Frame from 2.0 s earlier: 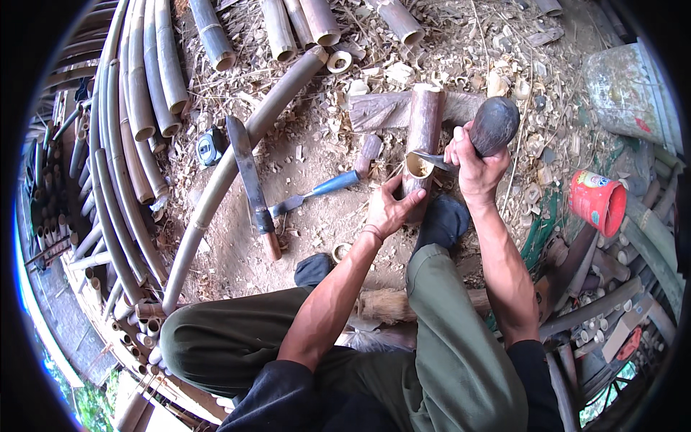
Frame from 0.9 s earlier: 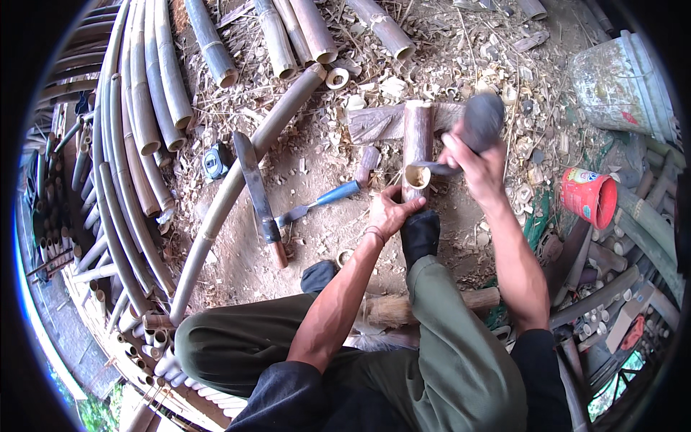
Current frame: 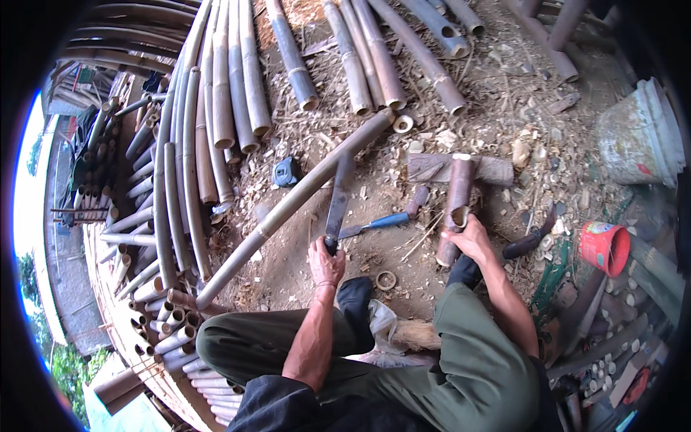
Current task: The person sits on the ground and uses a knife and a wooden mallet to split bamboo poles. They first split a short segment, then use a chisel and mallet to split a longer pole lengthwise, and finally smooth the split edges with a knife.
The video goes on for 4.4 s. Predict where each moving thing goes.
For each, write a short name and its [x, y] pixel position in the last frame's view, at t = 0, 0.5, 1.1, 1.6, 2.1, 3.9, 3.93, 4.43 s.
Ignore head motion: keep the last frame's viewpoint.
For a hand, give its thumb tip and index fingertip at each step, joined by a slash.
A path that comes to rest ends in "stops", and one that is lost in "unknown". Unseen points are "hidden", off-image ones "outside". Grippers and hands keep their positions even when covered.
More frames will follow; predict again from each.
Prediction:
short brown bamboo segment with a hole: [456, 211] [484, 172] [453, 164] [451, 167] [451, 210] [472, 227] [472, 221] [544, 238]
long bamboo pole with a crosspiece: [289, 203] [288, 204] [305, 251] [309, 252] [338, 267] [323, 291] [323, 291] [301, 171]
machete with a wooden handle: [338, 205] [328, 192] stops
left hand: [338, 250]/[324, 237] [305, 200]/[292, 180] [319, 266]/[321, 240] [321, 265]/[322, 241] [385, 269]/[388, 240] [338, 311]/[343, 287] [337, 307]/[343, 281] [394, 187]/[412, 154]
right hand: [444, 234]/[462, 220] [495, 166]/[477, 172] [441, 211]/[456, 172] [452, 218]/[475, 169] [540, 179]/[526, 144] [470, 231]/[474, 193] [474, 228]/[476, 189] [537, 254]/[559, 232]

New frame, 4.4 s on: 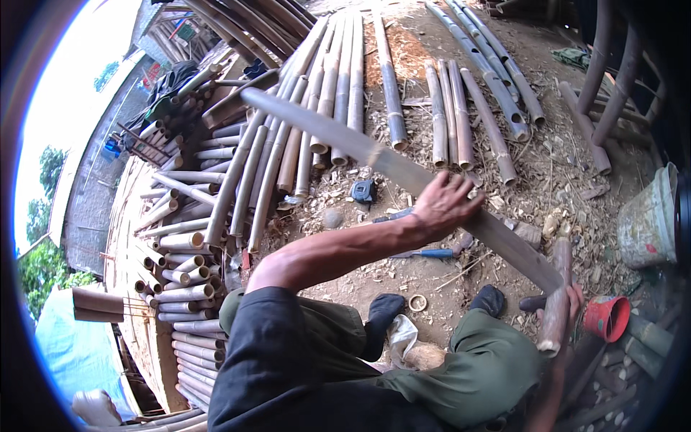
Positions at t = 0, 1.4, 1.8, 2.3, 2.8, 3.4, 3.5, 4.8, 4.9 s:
short brown bamboo segment with a hole: [557, 297] [528, 300] [341, 214] [311, 107] [501, 77] hidden hidden [418, 28] [418, 28]
long bamboo pole with a crosspiece: [410, 176] [545, 114] [445, 78] [447, 216] [547, 185] [464, 68] stops
blue-handled chisel: [423, 254] [423, 254] [423, 254] [423, 254] [423, 254] [414, 254] [411, 256] [551, 218] [551, 218]
rough wooden log block: [518, 231] [518, 231] [518, 231] [518, 231] [518, 231] [518, 231] [518, 231] [475, 240] [481, 245]
left hand: [460, 214]/[477, 193] [579, 142]/[545, 132] [423, 141]/[418, 112] [396, 181]/[415, 158] [502, 192]/[499, 165] [389, 262]/[395, 251] [388, 260]/[393, 252] [463, 169]/[442, 159] [473, 168]/[454, 154]
right hand: [549, 306]/[569, 289] [538, 294]/[540, 284] [588, 253]/[620, 241] [591, 354]/[592, 344] [553, 367]/[545, 359] [518, 177]/[535, 165] [500, 207]/[517, 178] [483, 259]/[503, 237] [480, 279]/[506, 255]

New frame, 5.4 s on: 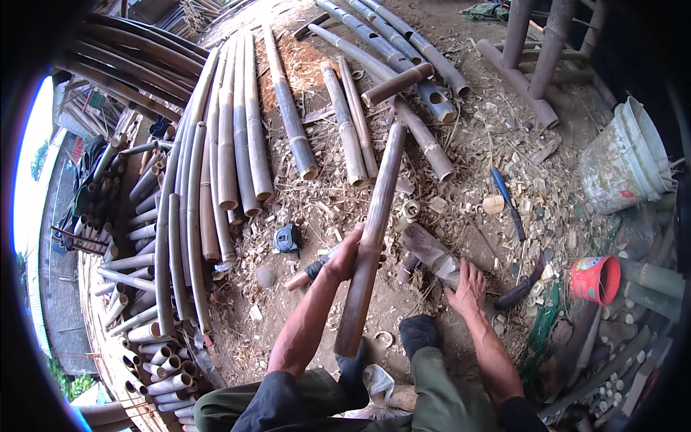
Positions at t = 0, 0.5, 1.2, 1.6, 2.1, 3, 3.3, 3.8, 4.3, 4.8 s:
rough wooden log block: [434, 255] [438, 271] stops
reddish-brown bamboo tube: [370, 240] [367, 287] [362, 291] [358, 290] [358, 297] [366, 298] [369, 298] [365, 301] stops
hand saw with a wood and black handle: hidden [577, 351] [576, 356] [634, 370] [539, 286] [462, 284] [478, 327] [471, 317] [533, 263] [477, 317]
left hand: [367, 230]/[374, 230] [340, 321]/[343, 292] [388, 296]/[387, 268] [425, 283]/[411, 254] [428, 283]/[418, 263] [444, 264]/[414, 265] [443, 263]/[414, 266] [431, 259]/[413, 265] [382, 272]/[383, 276] [420, 286]/[411, 269]
right hand: [448, 290]/[466, 259] [448, 311]/[472, 286] [544, 400]/[566, 379] outside/[576, 428] [543, 380]/[543, 368] [483, 359]/[494, 332] [492, 408]/[506, 382] [489, 398]/[504, 372] [538, 361]/[552, 327] [502, 411]/[514, 384]

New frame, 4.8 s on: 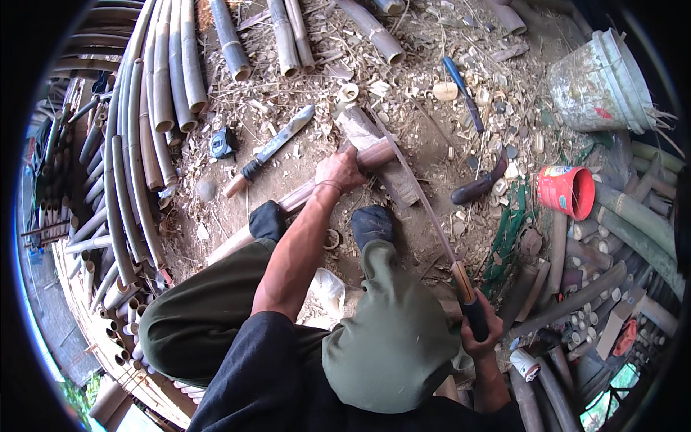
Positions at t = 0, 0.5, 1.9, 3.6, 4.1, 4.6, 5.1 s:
reddish-brown bamboo tube: [303, 195] [302, 199] [265, 159] [293, 200] stops
hand saw with a wood and black handle: [428, 207] [437, 233] [515, 205] [425, 234] [418, 217] [414, 209] [418, 205]
left hand: [362, 177]/[352, 159] [359, 179]/[353, 161] [228, 156]/[223, 156] [380, 152]/[358, 158] [378, 154]/[358, 161] [364, 146]/[358, 160] [363, 143]/[356, 155]
right hand: [467, 325]/[478, 292] [476, 343]/[487, 309] [520, 289]/[525, 273] [453, 328]/[466, 291] [446, 323]/[460, 290] [440, 312]/[454, 282] [446, 310]/[457, 279]

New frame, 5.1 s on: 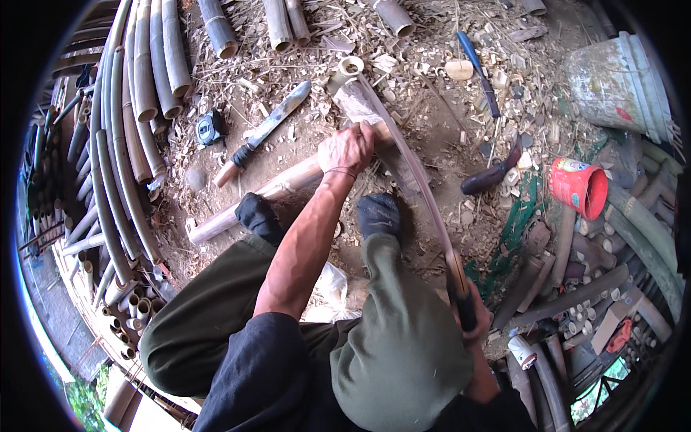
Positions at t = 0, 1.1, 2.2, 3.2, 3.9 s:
reddish-brown bamboo tube: [292, 180] [207, 103] stops
grey-brown bamboo tube: outside outside [365, 141] [292, 178] [294, 174]
hand saw with a wood and black handle: [425, 194] [540, 182] [531, 183] [475, 171] [450, 167]
left hand: [365, 124]/[357, 137] [398, 37]/[376, 12] [338, 174]/[326, 135] [347, 173]/[338, 124] [355, 164]/[351, 134]
right hand: [451, 308]/[464, 276] [518, 264]/[535, 248] [508, 282]/[527, 262] [484, 292]/[502, 264] [470, 294]/[488, 264]

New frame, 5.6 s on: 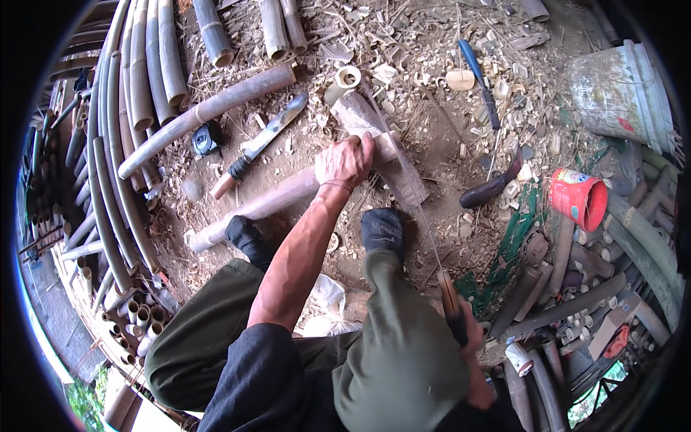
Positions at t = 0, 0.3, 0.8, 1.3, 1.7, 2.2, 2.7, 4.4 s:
hand saw with a wood and black handle: [421, 214] [392, 136] [393, 151] [400, 166] [394, 135] [391, 128] [387, 116] [437, 175]
left hand: [370, 135]/[357, 153] [367, 135]/[358, 151] [362, 135]/[355, 150] [359, 134]/[352, 148] [360, 131]/[354, 145] [361, 131]/[355, 144] [364, 130]/[358, 146] [343, 166]/[324, 149]
right hand: [445, 328]/[463, 298] [425, 235]/[440, 203] [428, 245]/[442, 215] [433, 259]/[448, 229] [427, 234]/[441, 203] [427, 232]/[442, 200] [431, 205]/[444, 172] [473, 292]/[489, 262]

